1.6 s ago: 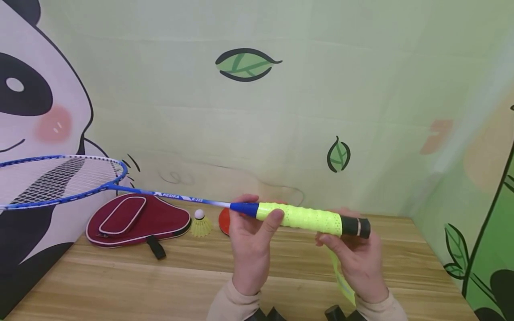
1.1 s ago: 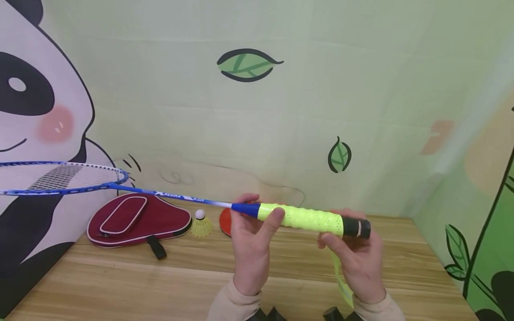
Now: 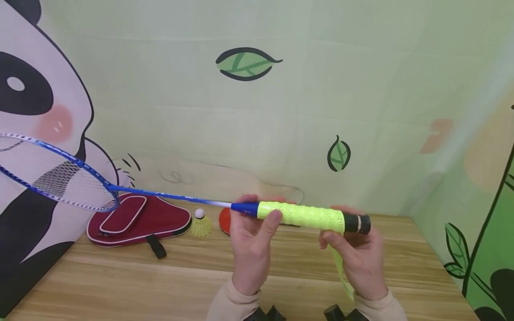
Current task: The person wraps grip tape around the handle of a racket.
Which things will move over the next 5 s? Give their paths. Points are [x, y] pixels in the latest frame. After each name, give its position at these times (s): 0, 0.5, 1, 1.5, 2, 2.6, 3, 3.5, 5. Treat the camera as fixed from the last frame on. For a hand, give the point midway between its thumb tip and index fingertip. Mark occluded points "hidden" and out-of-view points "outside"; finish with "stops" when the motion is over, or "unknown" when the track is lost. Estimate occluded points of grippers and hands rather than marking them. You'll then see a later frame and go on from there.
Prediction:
right hand: [318, 215] [318, 216] [321, 215] [319, 213] [318, 217] [319, 219] [318, 217] [319, 215] [328, 217]

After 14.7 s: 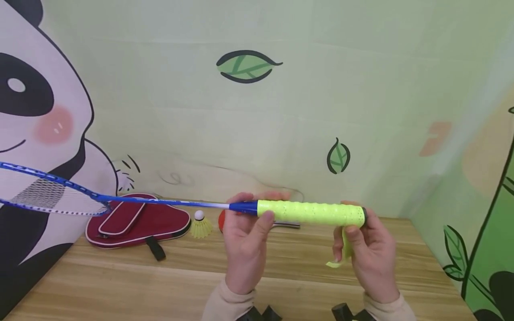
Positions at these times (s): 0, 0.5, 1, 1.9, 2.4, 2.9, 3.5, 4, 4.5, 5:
neon yellow grip tape: [311, 213] [312, 216] [312, 217] [312, 216] [313, 219] stops
right hand: [333, 210] [333, 213] [335, 213] [333, 214] [336, 215] [336, 214] [332, 215] [330, 219] stops

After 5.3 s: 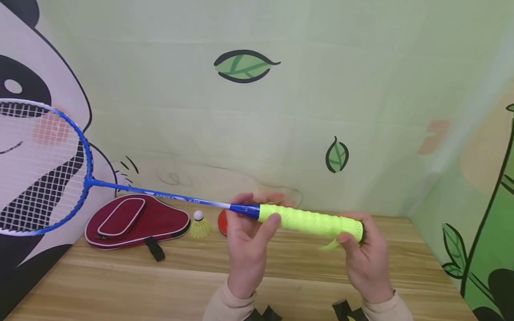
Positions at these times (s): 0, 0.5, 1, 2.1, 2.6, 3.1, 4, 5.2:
blue badminton racket: [170, 196] [168, 196] [166, 198] [166, 195] [162, 193] [175, 191] [257, 255] [242, 292]
neon yellow grip tape: [312, 222] [311, 223] [309, 220] [306, 222] [303, 220] [308, 221] [371, 282] [351, 290]
left hand: [263, 202] [264, 202] [265, 202] [263, 202] [261, 202] [266, 202] [280, 298] [272, 288]
right hand: [328, 219] [327, 217] [319, 217] [318, 217] [312, 217] [314, 219] [355, 275] [342, 278]

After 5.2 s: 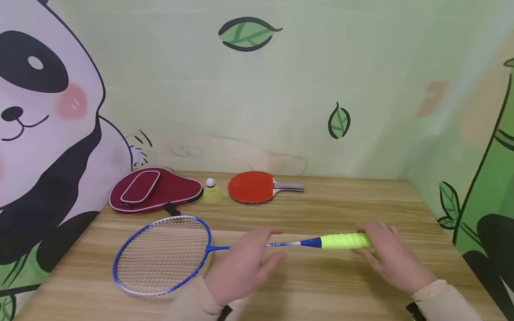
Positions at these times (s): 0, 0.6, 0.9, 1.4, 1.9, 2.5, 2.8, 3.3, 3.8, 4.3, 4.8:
blue badminton racket: [253, 246] [232, 221] [223, 228] [216, 223] [206, 227] [200, 234] [194, 236] [194, 206] [197, 211] [206, 201] [210, 202]
neon yellow grip tape: [349, 241] [348, 227] [349, 220] [348, 208] [346, 202] [347, 213] [339, 211] [335, 204] [337, 206] [341, 208] [347, 212]
left hand: [279, 236] [336, 224] [331, 215] [327, 203] [327, 198] [327, 215] [323, 214] [313, 201] [317, 205] [324, 205] [330, 209]
right hand: [342, 232] [350, 218] [357, 206] [347, 214] [343, 207] [348, 201] [340, 196] [336, 193] [335, 199] [339, 200] [334, 209]

